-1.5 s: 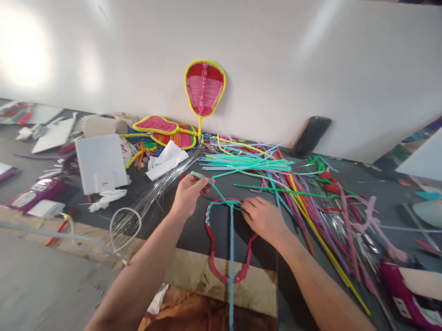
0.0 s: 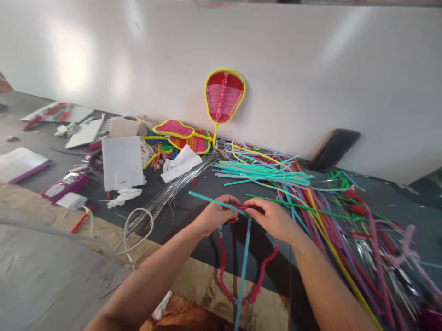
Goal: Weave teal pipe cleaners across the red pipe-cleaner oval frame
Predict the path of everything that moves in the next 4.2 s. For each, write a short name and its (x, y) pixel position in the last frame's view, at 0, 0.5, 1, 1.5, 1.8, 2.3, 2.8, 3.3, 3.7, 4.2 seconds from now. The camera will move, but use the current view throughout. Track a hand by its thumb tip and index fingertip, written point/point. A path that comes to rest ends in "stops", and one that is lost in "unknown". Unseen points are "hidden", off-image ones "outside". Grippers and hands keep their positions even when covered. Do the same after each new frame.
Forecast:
teal pipe cleaner: (231, 208) (233, 206) (235, 206) (234, 206) (232, 210) (236, 208) (245, 217) (246, 212) (245, 215) (249, 214)
left hand: (242, 211)/(240, 206) (244, 209)/(239, 202) (240, 208)/(238, 199) (241, 209)/(240, 198) (244, 215)/(240, 199) (246, 215)/(245, 210) (242, 219)/(249, 221) (243, 212)/(249, 213) (244, 217)/(251, 217) (243, 214)/(248, 215)
right hand: (247, 210)/(242, 209) (253, 205)/(243, 205) (255, 207)/(248, 207) (253, 208)/(246, 208) (250, 210)/(242, 209) (258, 210)/(251, 206) (272, 226)/(266, 221) (273, 222)/(270, 222) (272, 213)/(271, 214) (259, 219)/(256, 215)

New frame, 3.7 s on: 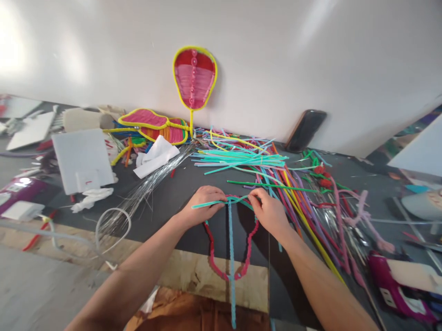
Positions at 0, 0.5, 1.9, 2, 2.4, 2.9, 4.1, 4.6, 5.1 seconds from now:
red pipe-cleaner oval frame with blue stem: (231, 238) (232, 237) (224, 236) (222, 235) (221, 236) (222, 237) (222, 239) stops
right hand: (250, 196)/(249, 198) (239, 204)/(235, 201) (234, 196)/(233, 199) (235, 195)/(233, 197) (235, 197)/(232, 197) (232, 196)/(229, 199) (233, 199)/(230, 201) (231, 198)/(227, 199) (228, 199)/(228, 201)

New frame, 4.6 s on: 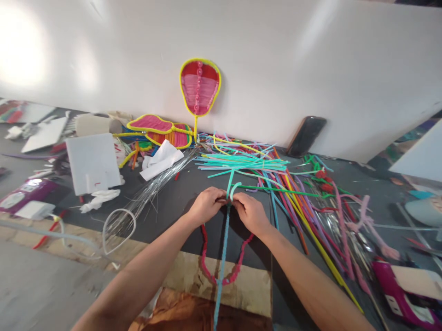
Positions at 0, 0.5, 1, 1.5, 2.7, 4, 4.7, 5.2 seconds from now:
teal pipe cleaner: (229, 200) (230, 198) (233, 201) stops
left hand: (224, 200)/(227, 201) (230, 200)/(230, 201) (228, 197)/(226, 203) (227, 196)/(225, 202) (212, 189)/(205, 170) (225, 202)/(229, 205) (226, 202)/(228, 206) (229, 205)/(232, 195)
right hand: (234, 201)/(230, 201) (231, 202)/(231, 204) (237, 198)/(233, 198) (237, 205)/(235, 208) (235, 208)/(233, 203) (250, 211)/(239, 209) (242, 210)/(236, 207) (243, 203)/(240, 204)

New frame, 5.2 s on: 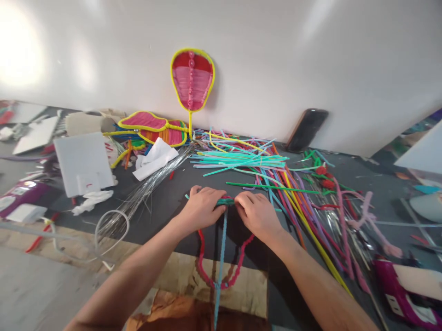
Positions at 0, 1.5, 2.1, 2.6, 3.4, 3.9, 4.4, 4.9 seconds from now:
red pipe-cleaner oval frame with blue stem: (223, 245) (218, 269) (219, 268) (219, 268) (221, 267) (224, 273) (222, 272) (229, 275)
teal pipe cleaner: (229, 203) (236, 221) (235, 221) (236, 221) (236, 220) (239, 223) (243, 225) (246, 226)
left hand: (225, 205)/(228, 194) (230, 222)/(237, 206) (230, 224)/(237, 209) (231, 223)/(239, 209) (230, 218)/(236, 204) (233, 224)/(241, 209) (229, 223)/(241, 208) (234, 227)/(252, 210)
right hand: (239, 202)/(236, 203) (244, 227)/(245, 231) (249, 228)/(247, 234) (250, 227)/(247, 232) (250, 232)/(247, 229) (252, 229)/(246, 234) (281, 208)/(265, 213) (262, 225)/(251, 222)

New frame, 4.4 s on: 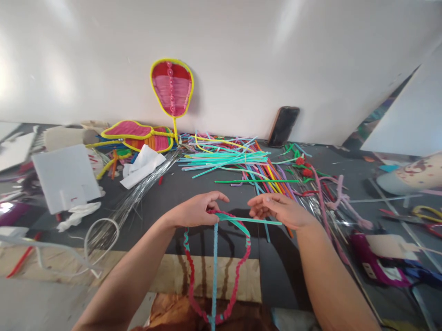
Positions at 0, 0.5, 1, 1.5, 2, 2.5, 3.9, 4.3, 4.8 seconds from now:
red pipe-cleaner oval frame with blue stem: (215, 266) (221, 267) (219, 267) (223, 266) (227, 244) (226, 241) (226, 251) stops
teal pipe cleaner: (231, 219) (234, 220) (231, 220) (228, 218) (234, 203) (234, 204) (233, 209) stops
left hand: (218, 219)/(228, 204) (223, 221)/(238, 204) (222, 219)/(236, 202) (208, 218)/(221, 196) (202, 216)/(216, 195) (214, 201)/(208, 203) (215, 203)/(209, 202) (213, 204)/(207, 204) (213, 207)/(209, 203)
right hand: (263, 198)/(251, 205) (248, 217)/(239, 216) (257, 205)/(248, 202) (238, 218)/(245, 229) (245, 205)/(251, 216) (245, 205)/(250, 215) (232, 212)/(235, 214) stops

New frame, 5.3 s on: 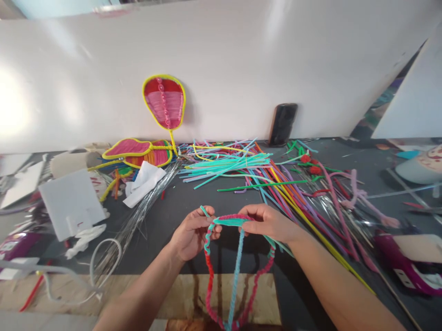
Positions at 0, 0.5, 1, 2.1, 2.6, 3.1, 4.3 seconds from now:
red pipe-cleaner oval frame with blue stem: (237, 271) (239, 273) (242, 276) (237, 277) (228, 267) (227, 270) (224, 278)
left hand: (215, 221)/(213, 213) (216, 222)/(214, 213) (218, 222)/(217, 214) (219, 218)/(223, 225) (217, 216)/(210, 224) (211, 213)/(207, 189) (226, 225)/(232, 222)
right hand: (241, 227)/(238, 225) (242, 227)/(241, 228) (240, 233)/(243, 236) (234, 231)/(236, 236) (241, 226)/(243, 229) (238, 226)/(245, 234) (242, 224)/(238, 225)

